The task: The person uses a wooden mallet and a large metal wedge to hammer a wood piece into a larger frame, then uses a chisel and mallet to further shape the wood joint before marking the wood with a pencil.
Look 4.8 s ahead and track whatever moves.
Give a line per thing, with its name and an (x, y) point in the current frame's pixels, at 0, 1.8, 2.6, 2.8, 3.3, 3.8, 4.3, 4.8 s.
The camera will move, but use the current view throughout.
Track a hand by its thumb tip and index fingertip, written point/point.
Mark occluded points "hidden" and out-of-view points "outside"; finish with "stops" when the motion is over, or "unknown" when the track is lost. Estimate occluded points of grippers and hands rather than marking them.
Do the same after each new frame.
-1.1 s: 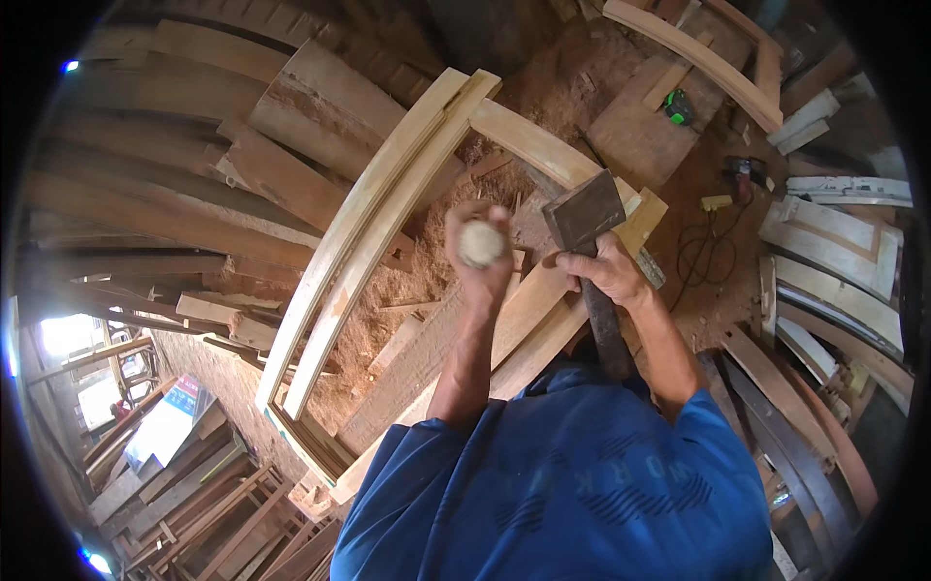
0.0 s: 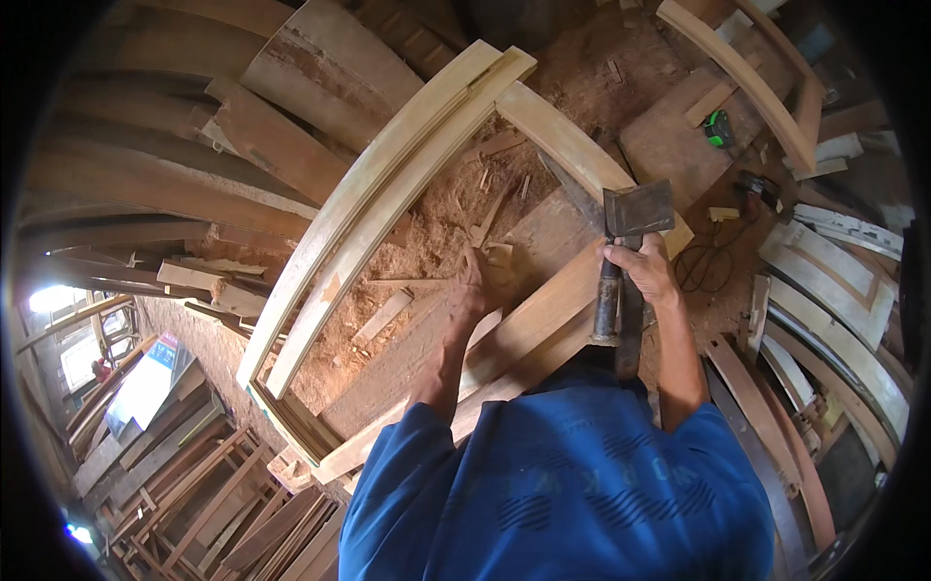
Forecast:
wedge-headed metal hammer: (637, 218) (638, 212) (663, 229) (623, 208) (599, 200) (609, 203) (569, 214) (594, 239)
chisel with worn handle: (608, 290) (603, 279) (636, 301) (608, 279) (597, 276) (604, 274) (607, 288) (627, 312)
short grooved wood piece with tenon: (490, 290) (504, 264) (442, 329) (441, 344) (431, 357) stops
large rectangular wooden frame: (354, 196) (354, 196) (354, 196) (354, 196) (354, 196) (378, 223) (374, 229) (374, 235)
left hand: (515, 281)/(479, 255) (501, 261)/(506, 208) (497, 294)/(487, 277) (500, 315)/(488, 293) (362, 261)/(315, 241) (370, 268)/(333, 235) (363, 276)/(331, 249) (367, 278)/(334, 244)
right hand: (606, 249)/(610, 243) (605, 246)/(605, 230) (628, 263)/(633, 257) (597, 245)/(600, 243) (576, 243)/(583, 237) (583, 238)/(593, 235) (570, 252)/(574, 238) (593, 287)/(594, 265)

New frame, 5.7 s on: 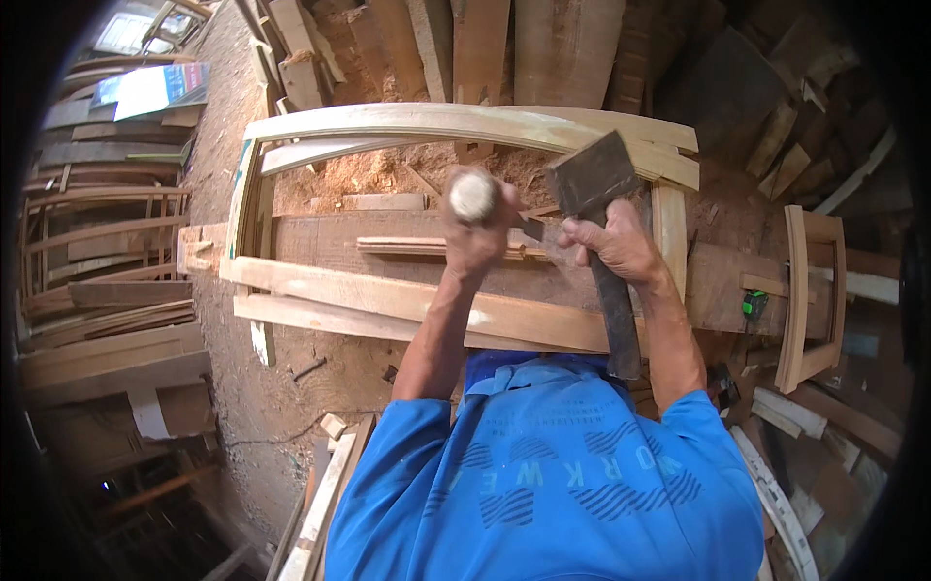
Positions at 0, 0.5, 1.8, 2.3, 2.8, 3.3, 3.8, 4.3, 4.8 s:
wedge-headed metal hammer: (592, 183) (754, 237) (547, 217) (547, 208) (645, 170) (666, 178) (559, 206) (561, 197) (578, 202)
chisel with worn handle: (474, 199) (482, 227) (515, 252) (515, 252) (477, 230) (499, 223) (516, 242) (512, 245) (486, 225)
left hand: (513, 191)/(494, 181) (507, 204)/(490, 202) (533, 226)/(527, 214) (539, 235)/(534, 221) (496, 204)/(488, 195) (521, 207)/(515, 198) (537, 223)/(529, 201) (536, 229)/(532, 212) (508, 208)/(497, 193)
right hand: (565, 224)/(567, 223) (647, 250)/(653, 246) (565, 224)/(571, 213) (570, 224)/(572, 213) (603, 220)/(591, 190) (617, 220)/(603, 185) (571, 215)/(570, 200) (574, 221)/(574, 206) (577, 253)/(573, 234)

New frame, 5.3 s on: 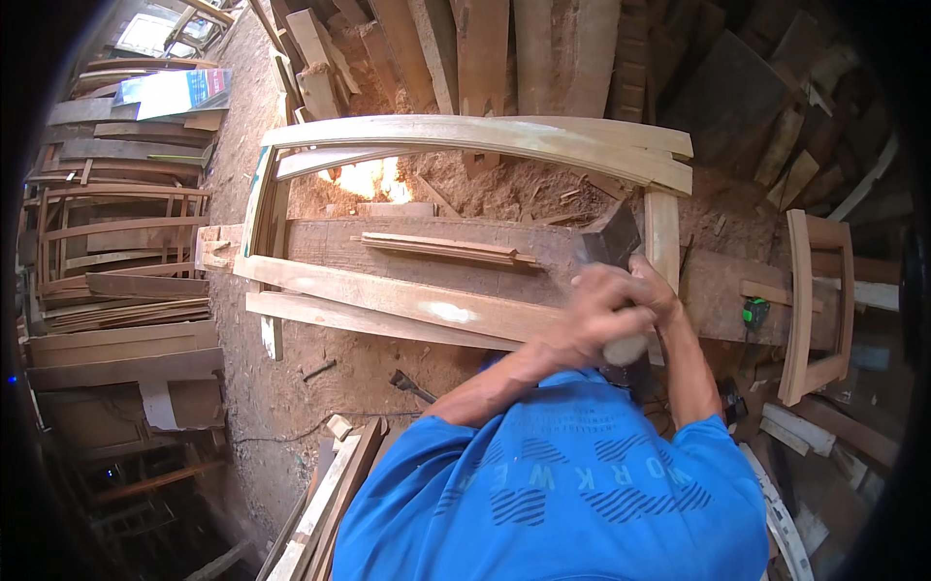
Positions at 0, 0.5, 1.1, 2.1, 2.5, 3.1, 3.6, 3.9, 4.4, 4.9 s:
wedge-headed metal hammer: (611, 243) (747, 265) (724, 275) stops
chisel with worn handle: (618, 337) (723, 327) (711, 335) (714, 326) stops
short grooved wood piece with tenon: (448, 250) (454, 249) (479, 228) (500, 220) (480, 215) (470, 215) (460, 227) (430, 264) (432, 276) (437, 271)
left hand: (639, 339)/(644, 327) (478, 256)/(473, 211) (486, 237)/(508, 200) (502, 257)/(532, 205) (501, 261)/(514, 194) (488, 259)/(498, 208) (482, 270)/(493, 222) (463, 277)/(497, 279) (455, 266)/(501, 290) (451, 263)/(503, 285)
right hand: (605, 280)/(599, 271) (728, 292)/(733, 285) (715, 305)/(733, 293) (561, 244)/(568, 230) (553, 232)/(562, 221) (563, 241)/(554, 234) (544, 242)/(545, 237) (524, 236)/(544, 226) (521, 235)/(540, 226) (544, 243)/(559, 233)

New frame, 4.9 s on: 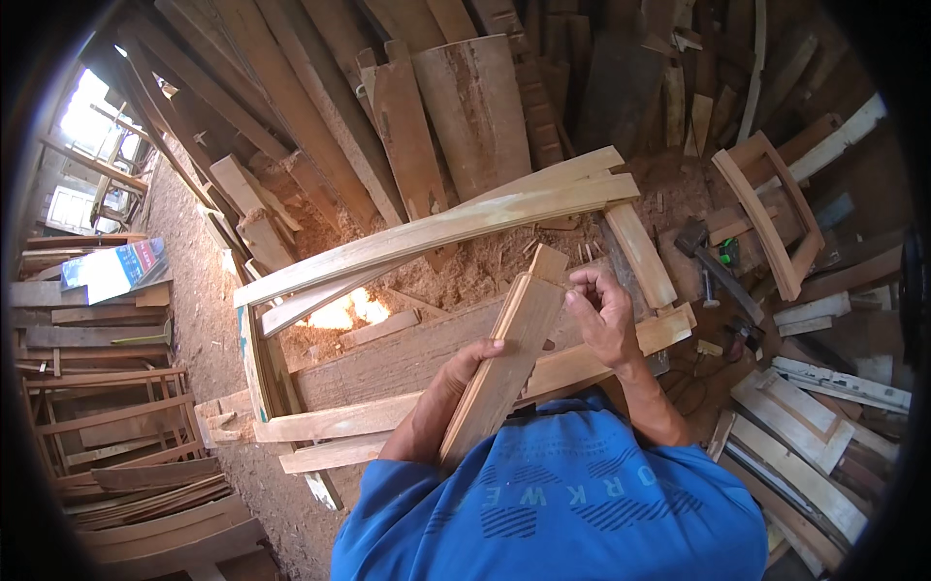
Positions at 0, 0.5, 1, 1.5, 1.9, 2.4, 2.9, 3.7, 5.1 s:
wedge-headed metal hammer: (694, 241) (694, 241) (694, 241) (691, 245) (684, 243) (712, 231) (661, 217) (808, 357) (672, 305)
chisel with worn handle: (708, 283) (708, 283) (708, 283) (708, 283) (711, 282) (722, 259) (683, 280) (600, 260) (587, 294)
short grooved wood piece with tenon: (505, 356) (518, 355) (493, 322) (528, 314) (483, 337) (492, 338) (594, 324) stops
left hand: (502, 346)/(541, 345) (508, 359)/(539, 345) (475, 317)/(497, 312) (515, 300)/(528, 306) (501, 325)/(496, 303) (512, 347)/(510, 306) (645, 306)/(668, 287) (596, 262)/(586, 256) (586, 297)/(577, 290)
right hand: (568, 294)/(574, 280) (565, 316)/(563, 285) (677, 272)/(687, 252) (701, 284)/(716, 267) (695, 279)/(705, 273) (706, 267)/(706, 272) (668, 272)/(648, 278) (758, 335)/(766, 313) (638, 319)/(641, 293)

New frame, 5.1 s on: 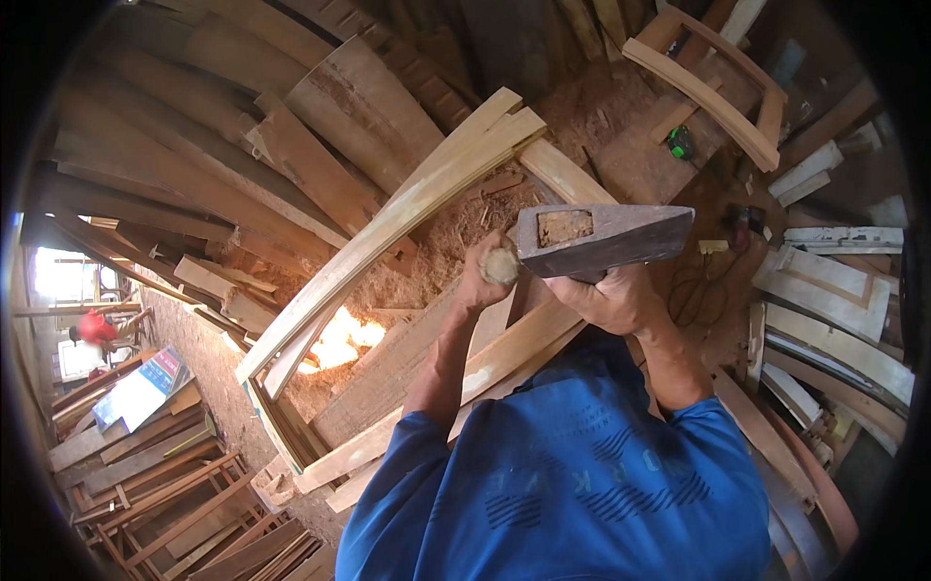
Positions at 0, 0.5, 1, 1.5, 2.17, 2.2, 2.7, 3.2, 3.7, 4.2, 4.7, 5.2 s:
wedge-headed metal hammer: (596, 241) (674, 237) (759, 203) (560, 227) (680, 242) (689, 241) (748, 253) (554, 247) (561, 251) (610, 210) (636, 221) (644, 230)
chisel with worn handle: (499, 264) (473, 237) (487, 243) (497, 256) (492, 240) (495, 240) (499, 244) (510, 268) (532, 270) (511, 265) (609, 297) (613, 307)
short grooved wood piece with tenon: (492, 320) (492, 320) (492, 320) (492, 320) (492, 320) (492, 320) (492, 320) hidden hidden hidden (500, 293) (490, 305)
left hand: (525, 257)/(512, 254) (498, 220)/(486, 231) (516, 231)/(503, 234) (534, 241)/(518, 222) (522, 231)/(509, 235) (523, 231)/(510, 234) (526, 233)/(516, 238) (540, 260)/(541, 243) (556, 264)/(559, 247) (548, 244)/(532, 244) (527, 288)/(494, 261) (516, 310)/(491, 280)
right hand: (550, 276)/(542, 246) (578, 256)/(589, 252) (640, 184)/(645, 191) (550, 269)/(542, 238) (595, 256)/(604, 244) (597, 255)/(607, 244) (642, 246)/(660, 239) (586, 270)/(582, 255) (602, 276)/(604, 272) (576, 270)/(581, 267) (613, 263)/(607, 263) (618, 272)/(615, 273)

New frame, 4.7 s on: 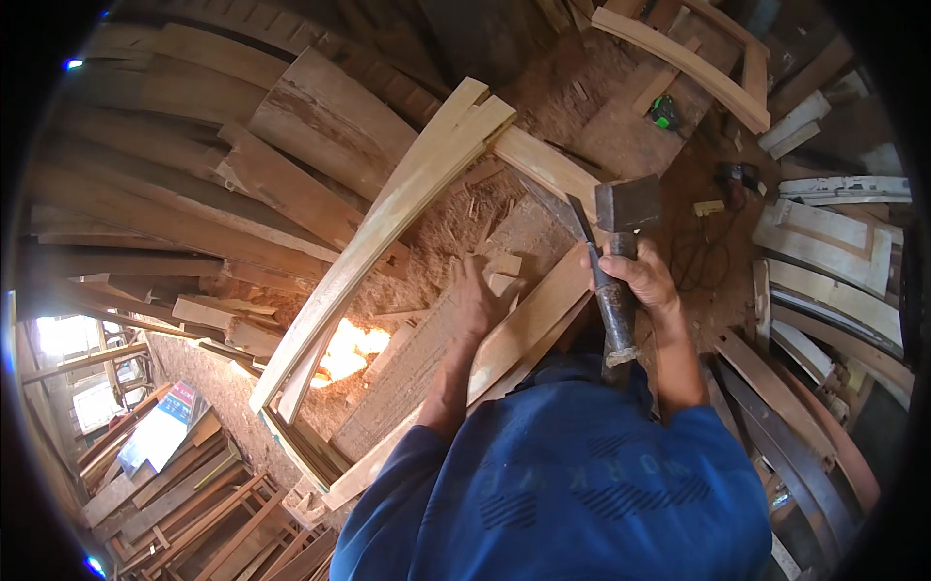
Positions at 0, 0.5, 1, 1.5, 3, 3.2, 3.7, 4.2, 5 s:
wedge-headed metal hammer: (627, 211) (637, 219) (615, 211) (611, 213) (637, 200) (645, 176) (594, 180) (558, 192) (565, 191)
chisel with worn handle: (607, 293) (612, 302) (599, 292) (594, 285) (622, 274) (647, 260) (609, 263) (572, 268) (568, 267)
short grooved wood piece with tenon: (495, 296) (487, 304) (482, 296) (460, 304) (497, 254) (458, 309) (477, 283) (461, 316) (461, 316)
left hand: (521, 286)/(485, 263) (514, 306)/(485, 278) (520, 275)/(503, 247) (506, 278)/(499, 238) (488, 270)/(474, 244) (471, 291)/(448, 268) (480, 296)/(461, 272) (460, 320)/(417, 290) (473, 298)/(450, 254)
right hand: (607, 261)/(601, 258) (613, 269)/(610, 267) (595, 260)/(599, 257) (592, 255)/(589, 251) (621, 246)/(614, 238) (638, 224)/(635, 220) (591, 223)/(580, 212) (554, 236)/(558, 230) (553, 228)/(555, 230)

